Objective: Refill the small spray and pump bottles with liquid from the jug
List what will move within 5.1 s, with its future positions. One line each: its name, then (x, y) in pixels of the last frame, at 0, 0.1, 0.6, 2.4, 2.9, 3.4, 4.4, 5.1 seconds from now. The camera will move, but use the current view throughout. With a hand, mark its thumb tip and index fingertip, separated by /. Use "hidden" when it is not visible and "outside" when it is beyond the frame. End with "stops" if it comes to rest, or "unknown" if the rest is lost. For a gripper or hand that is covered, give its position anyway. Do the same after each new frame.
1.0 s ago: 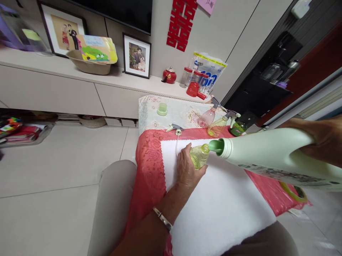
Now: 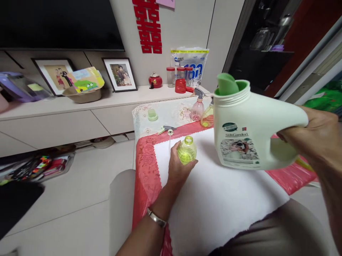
pale green detergent jug: (252, 129) (246, 127) (231, 133) (245, 133) stops
translucent yellow spray bottle: (187, 151) (187, 151) (192, 154) (192, 154) (192, 154) (192, 154) (190, 153) (207, 181)
grey and green trigger spray head: (168, 129) (168, 129) (168, 129) (191, 144) (227, 178) (243, 184) (307, 141) (321, 145)
left hand: (194, 161)/(179, 142) (195, 161)/(180, 142) (173, 150)/(168, 144) (185, 186)/(188, 189) unknown
right hand: (277, 126)/(272, 122) (269, 128)/(268, 126) (247, 138)/(247, 137) (233, 166)/(224, 142) (255, 197)/(221, 164) (280, 196)/(249, 183) (328, 155)/(330, 167) (331, 168)/outside

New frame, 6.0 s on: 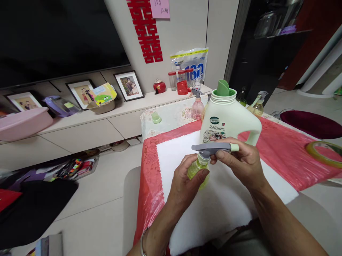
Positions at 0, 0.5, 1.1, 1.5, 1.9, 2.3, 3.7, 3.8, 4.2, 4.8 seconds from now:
translucent yellow spray bottle: (198, 173) (198, 174) (197, 176) (197, 177) (197, 178) (198, 179) stops
grey and green trigger spray head: (213, 148) (209, 152) (205, 155) (202, 154) (203, 156) (203, 160) (193, 164) (192, 163) (191, 162) (192, 159)
left hand: (208, 169)/(207, 158) (207, 168)/(206, 160) (200, 167)/(200, 156) (196, 166)/(198, 155) (195, 167)/(197, 155) (193, 166)/(198, 157) (193, 168)/(195, 159) (191, 170)/(190, 161) (189, 166)/(185, 161) (187, 163)/(185, 152)
right hand: (215, 153)/(213, 148) (211, 158)/(209, 154) (207, 164)/(205, 158) (214, 170)/(209, 166) (211, 157)/(203, 155) (199, 170)/(188, 156) (192, 173)/(193, 161) (191, 174)/(192, 157) (198, 172)/(188, 161) (201, 173)/(188, 159)

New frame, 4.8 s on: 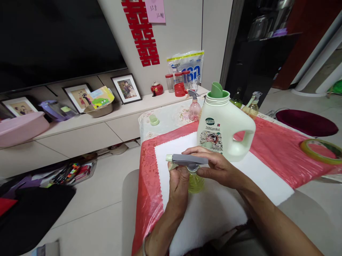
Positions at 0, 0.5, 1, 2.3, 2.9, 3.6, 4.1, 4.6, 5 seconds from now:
grey and green trigger spray head: (188, 160) (189, 159) (189, 160) (195, 162) (193, 168) (188, 163) (189, 161) (194, 153) (194, 151)
left hand: (184, 164)/(182, 153) (184, 167)/(187, 164) (185, 168)/(186, 163) (183, 167)/(184, 163) (186, 167)/(185, 163) (186, 168)/(183, 162) (185, 169)/(186, 163) (207, 186)/(202, 165) (208, 185)/(202, 165)
right hand: (197, 173)/(185, 160) (191, 178)/(188, 162) (190, 176)/(189, 165) (195, 179)/(187, 164) (194, 179)/(187, 164) (196, 178)/(182, 161) (195, 173)/(184, 160) (198, 165)/(187, 158) (196, 164)/(187, 157)

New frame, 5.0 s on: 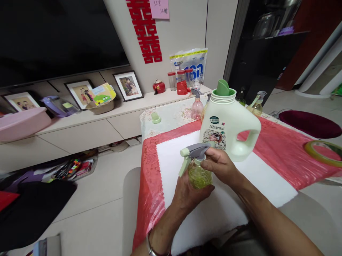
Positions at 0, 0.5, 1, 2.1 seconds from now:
translucent yellow spray bottle: (200, 176) (203, 169) (200, 167) (231, 154)
grey and green trigger spray head: (197, 150) (213, 139) (210, 132) (283, 107)
left hand: (210, 184)/(205, 164) (214, 187)/(195, 155) (211, 185)/(196, 157) (204, 174)/(187, 156)
right hand: (200, 162)/(190, 155) (213, 152)/(206, 146) (206, 163)/(199, 145) (232, 173)/(231, 134)

